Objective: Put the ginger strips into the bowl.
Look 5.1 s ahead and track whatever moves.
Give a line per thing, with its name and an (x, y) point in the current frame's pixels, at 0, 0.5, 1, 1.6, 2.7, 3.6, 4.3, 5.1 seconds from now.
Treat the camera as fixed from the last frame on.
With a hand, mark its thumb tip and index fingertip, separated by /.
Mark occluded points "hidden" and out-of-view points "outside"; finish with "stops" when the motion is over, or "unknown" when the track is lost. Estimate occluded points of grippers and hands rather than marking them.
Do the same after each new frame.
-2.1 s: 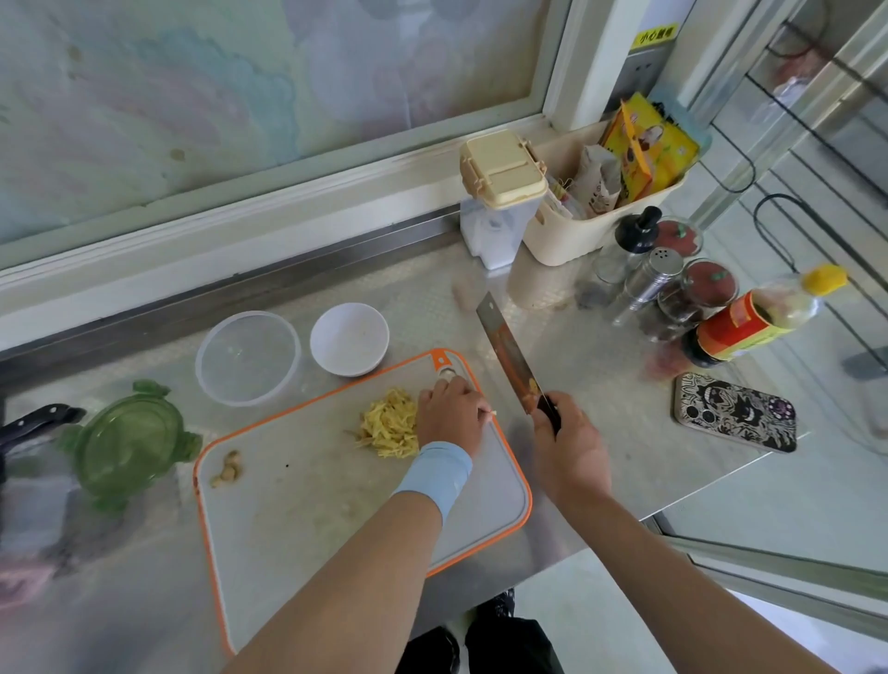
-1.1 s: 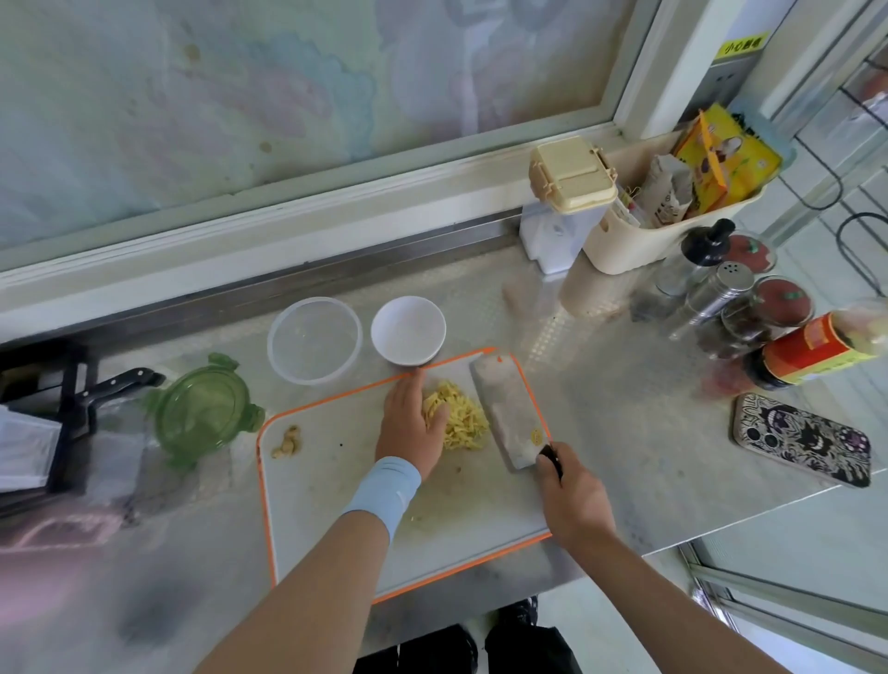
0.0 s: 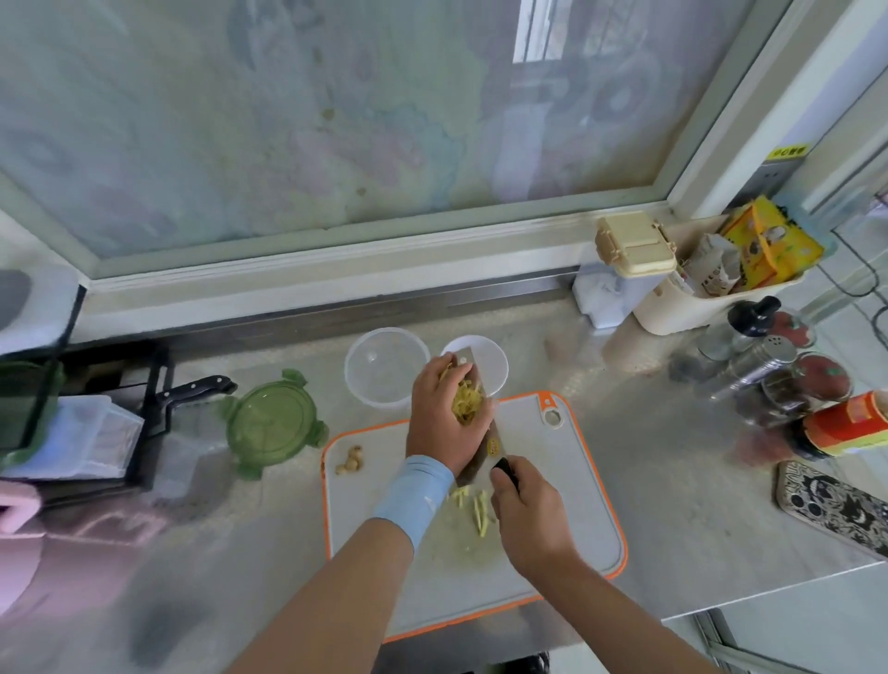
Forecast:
cleaver with black handle: (483, 431) (416, 355) (403, 340) (401, 336) (528, 497) (461, 506) (418, 330) (410, 341)
pile of yellow ginger strips: (466, 399) (403, 348) (397, 361) (389, 377) stops
left hand: (487, 399)/(469, 369) (412, 344)/(406, 329) (406, 359)/(407, 322) (365, 388)/(372, 375) (453, 500)/(445, 463) (463, 485)/(450, 439) (387, 349)/(385, 323) (369, 370)/(376, 351)
right hand: (498, 474)/(494, 491) (434, 387)/(435, 398) (428, 378)/(431, 386) (430, 369)/(433, 375) (538, 547)/(553, 562) (467, 549)/(485, 561) (433, 360)/(440, 375) (436, 372)/(444, 382)

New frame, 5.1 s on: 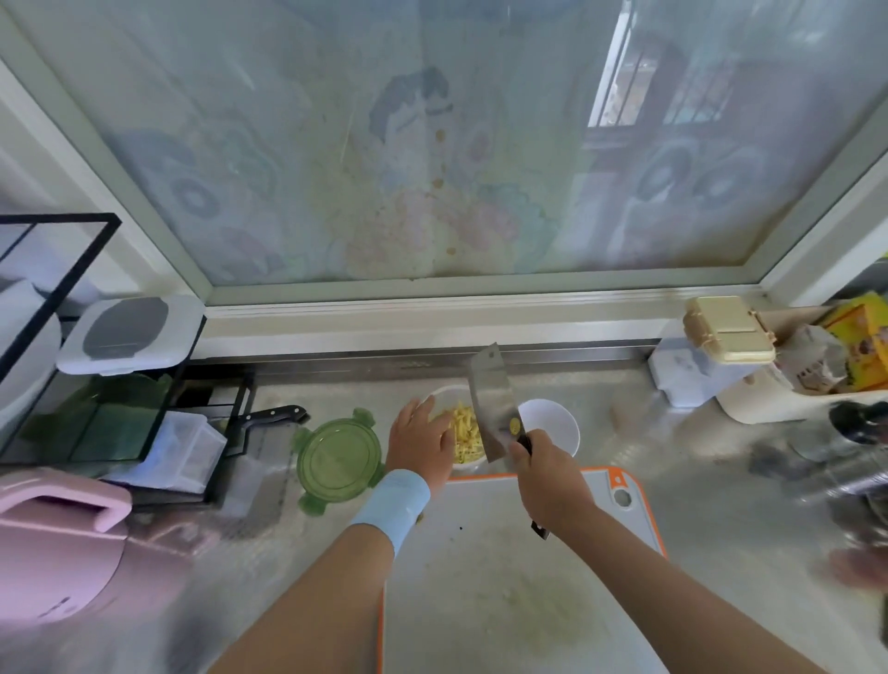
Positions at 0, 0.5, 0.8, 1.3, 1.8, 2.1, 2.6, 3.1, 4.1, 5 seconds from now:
cleaver with black handle: (497, 409) (554, 477) (537, 542) (524, 571) (499, 568) stops
round green lid: (339, 459) (339, 459) (339, 459) (339, 459) (342, 456) (342, 458) (335, 460) (412, 406) (443, 429) (436, 431)
left hand: (446, 427)/(452, 408) (414, 428)/(422, 424) (464, 528)/(469, 515) (466, 582)/(471, 575) (367, 483)/(363, 463) (324, 486)/(320, 474) (328, 483)/(313, 470) (358, 386)/(356, 377) (404, 424)/(381, 419) (402, 417)/(410, 379)
right hand: (517, 442)/(523, 452) (560, 494)/(579, 494) (586, 578)/(590, 558) (584, 586)/(565, 581) (420, 510)/(407, 498) (376, 481)/(369, 454) (364, 489)/(343, 462) (428, 370)/(436, 389) (474, 417)/(479, 409) (468, 435)/(458, 399)

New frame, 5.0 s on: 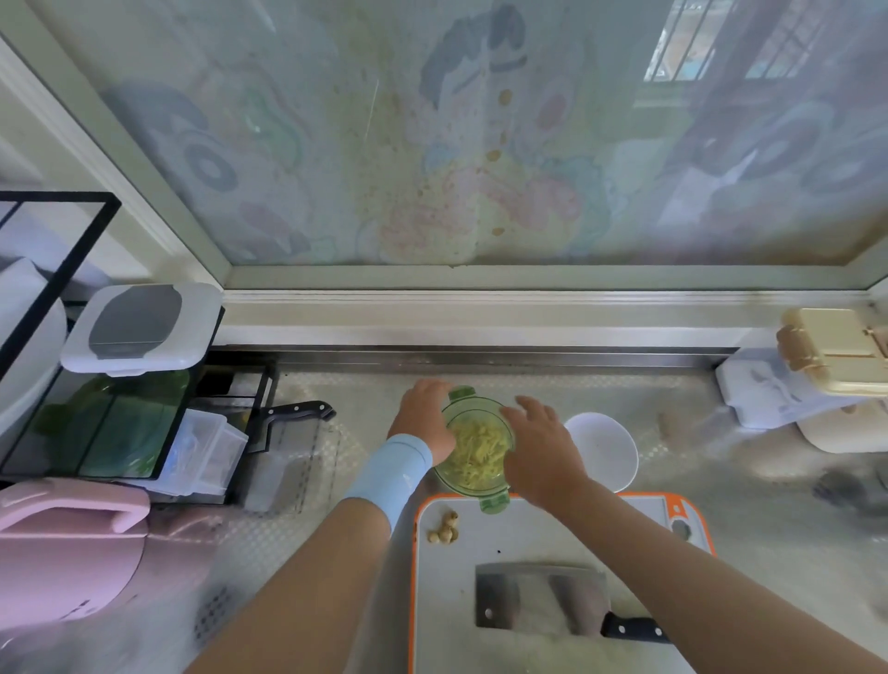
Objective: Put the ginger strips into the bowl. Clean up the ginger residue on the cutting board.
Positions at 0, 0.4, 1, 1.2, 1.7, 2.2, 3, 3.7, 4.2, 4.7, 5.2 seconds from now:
cleaver with black handle: (558, 602) (558, 602) (558, 602) (555, 601) (588, 575) (610, 534) (655, 556) (615, 556) (582, 563) (588, 557) (592, 560)
round green lid: (476, 445) (472, 445) (474, 421) stops
brown ginger scraps: (445, 528) (445, 528) (445, 528) (445, 528) (445, 528) (445, 528) (445, 528) (445, 528) (445, 528) (445, 528) (452, 593)
left hand: (439, 427)/(449, 383) (462, 420)/(466, 387) (413, 454)/(428, 440) (426, 513)/(447, 490) (432, 540)/(448, 499) (529, 612)/(535, 566) (557, 625)/(535, 559) (522, 630)/(510, 572) (455, 591)/(448, 543) (463, 585)/(454, 533) (496, 666)/(510, 620)
right hand: (515, 455)/(502, 410) (491, 497)/(485, 422) (556, 524)/(549, 512) (613, 620)/(604, 578) (673, 644)/(632, 591) (661, 587)/(645, 539) (702, 625)/(695, 611) (668, 637)/(645, 609) (636, 648)/(621, 634) (617, 632)/(632, 636) (624, 644)/(642, 614)

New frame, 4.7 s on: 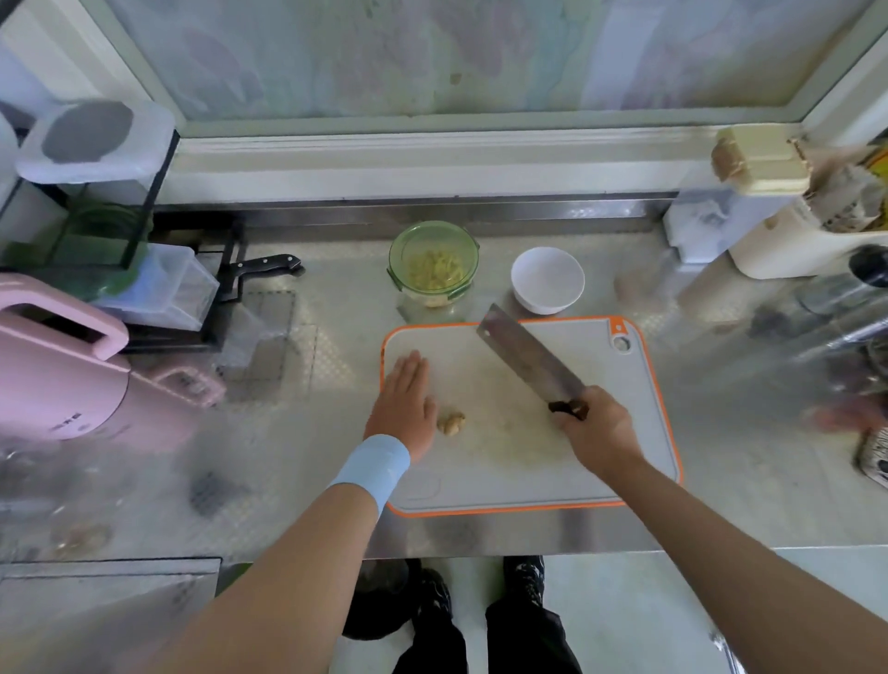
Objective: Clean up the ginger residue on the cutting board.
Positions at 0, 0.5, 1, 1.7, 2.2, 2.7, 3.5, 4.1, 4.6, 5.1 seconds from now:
brown ginger scraps: (451, 422) (444, 438) (437, 454) (436, 456) (429, 455) (430, 453) (399, 465) hidden hidden hidden
left hand: (425, 391)/(417, 352) (452, 439)/(466, 411) (398, 453)/(408, 410) (413, 481)/(424, 454) (388, 487)/(397, 478) (363, 493)/(375, 488) (358, 517)/(364, 516) (292, 586)/(311, 583) (383, 464)/(396, 461) outside
right hand: (559, 415)/(571, 414) (565, 424)/(582, 401) (446, 492)/(447, 437) (428, 488)/(428, 469) (401, 490)/(405, 481) (420, 485)/(414, 478) (367, 512)/(364, 513) (349, 571)/(334, 568) (417, 454)/(434, 455) (13, 337)/(40, 349)

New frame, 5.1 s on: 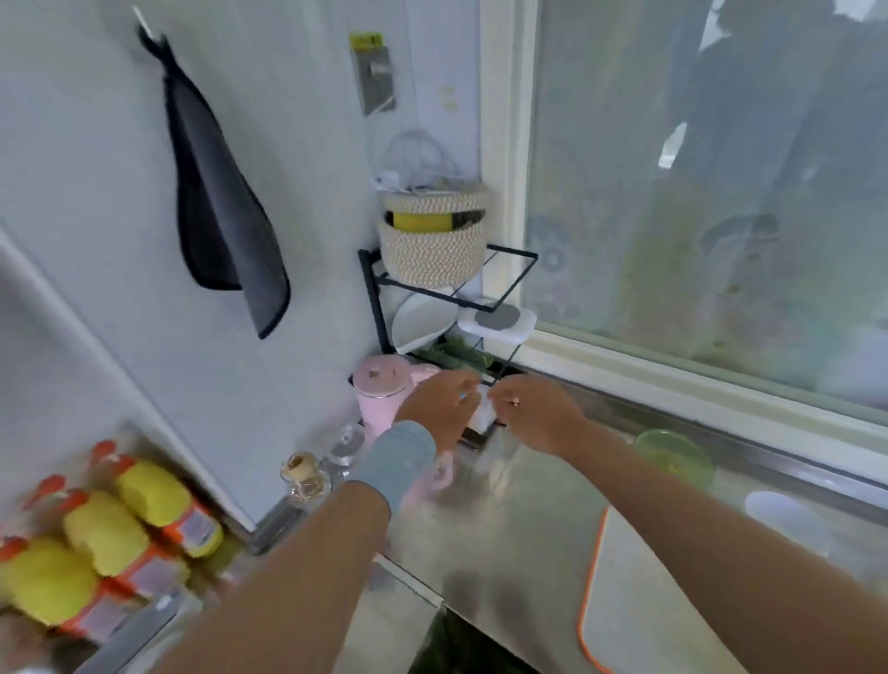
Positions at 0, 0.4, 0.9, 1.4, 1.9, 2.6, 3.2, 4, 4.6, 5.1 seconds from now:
cleaver with black handle: (748, 598) (748, 598) (748, 598) (748, 598) (748, 598) (756, 592) (744, 533) (732, 506) (729, 488) (705, 456)
gray cloth with black trim: (226, 202) (226, 202) (217, 203) (242, 201) (516, 405) (649, 554) (669, 485) (616, 488) (623, 483) (653, 471)
left hand: (475, 392)/(481, 380) (176, 216)/(191, 198) (142, 108)/(137, 88) (108, 35)/(134, 31) (527, 384)/(512, 384) (674, 516)/(666, 507) (690, 481)/(677, 475) (621, 436)/(615, 434) (627, 445)/(623, 458) (625, 418)/(657, 421)
right hand: (503, 399)/(495, 407) (253, 206)/(262, 218) (141, 28)/(158, 57) (156, 24)/(167, 46) (557, 373)/(586, 386) outside/(798, 648) (777, 543)/(777, 559) (783, 526)/(794, 538) (778, 501)/(791, 515) (760, 485)/(763, 497)

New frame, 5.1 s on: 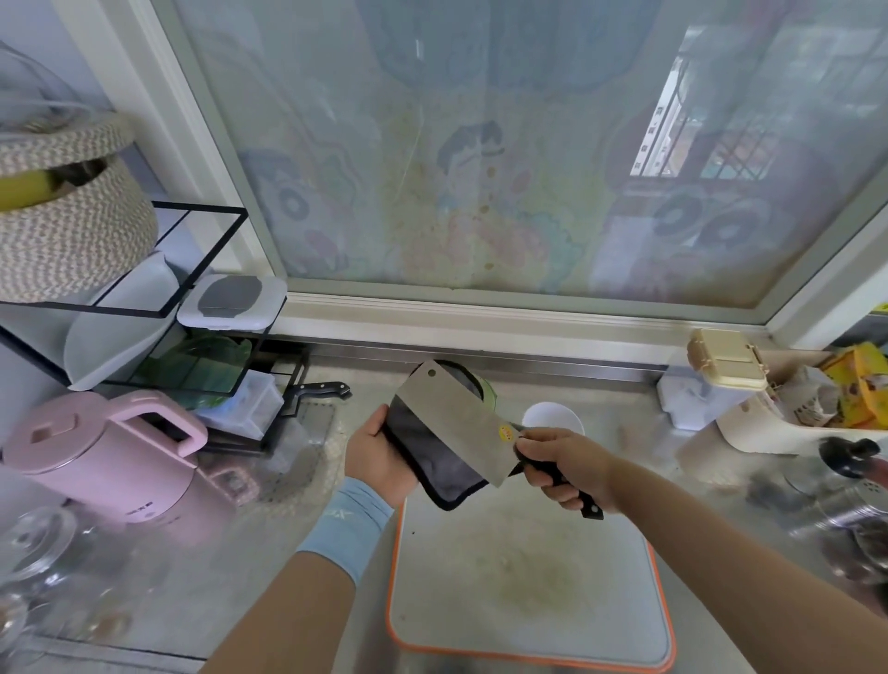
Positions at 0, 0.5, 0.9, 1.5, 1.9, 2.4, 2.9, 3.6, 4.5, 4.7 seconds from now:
cleaver with black handle: (469, 428) (482, 394) (507, 398) (472, 396) (457, 391) (442, 364) (451, 370) stops
pile of yellow ginger strips: (457, 410) (457, 410) (457, 410) (457, 410) (459, 423) (451, 397) (444, 389) stops
round green lid: (479, 388) (479, 388) (479, 388) (479, 388) (461, 405) (451, 377) stops
clear round plastic bowl: (455, 408) (455, 408) (455, 408) (455, 408) (461, 415) (450, 386) stops
gray cloth with black trim: (436, 447) (467, 482) (449, 489) (452, 503) (454, 510) (454, 510) (453, 515) (541, 505) (579, 500) (538, 509)
left hand: (390, 408)/(426, 399) (428, 441)/(466, 443) (446, 457)/(452, 473) (456, 474)/(457, 476) (448, 415)/(457, 401) (446, 397)/(450, 378) (465, 510)/(451, 492) (520, 453)/(548, 452) (527, 531)/(529, 494) (484, 532)/(501, 491)
right hand: (519, 444)/(519, 459) (521, 418)/(521, 431) (536, 419)/(534, 437) (506, 426)/(503, 409) (489, 435)/(475, 419) (475, 395)/(467, 382) (485, 504)/(462, 484) (551, 497)/(536, 454) (582, 532)/(585, 482) (542, 543)/(526, 499)

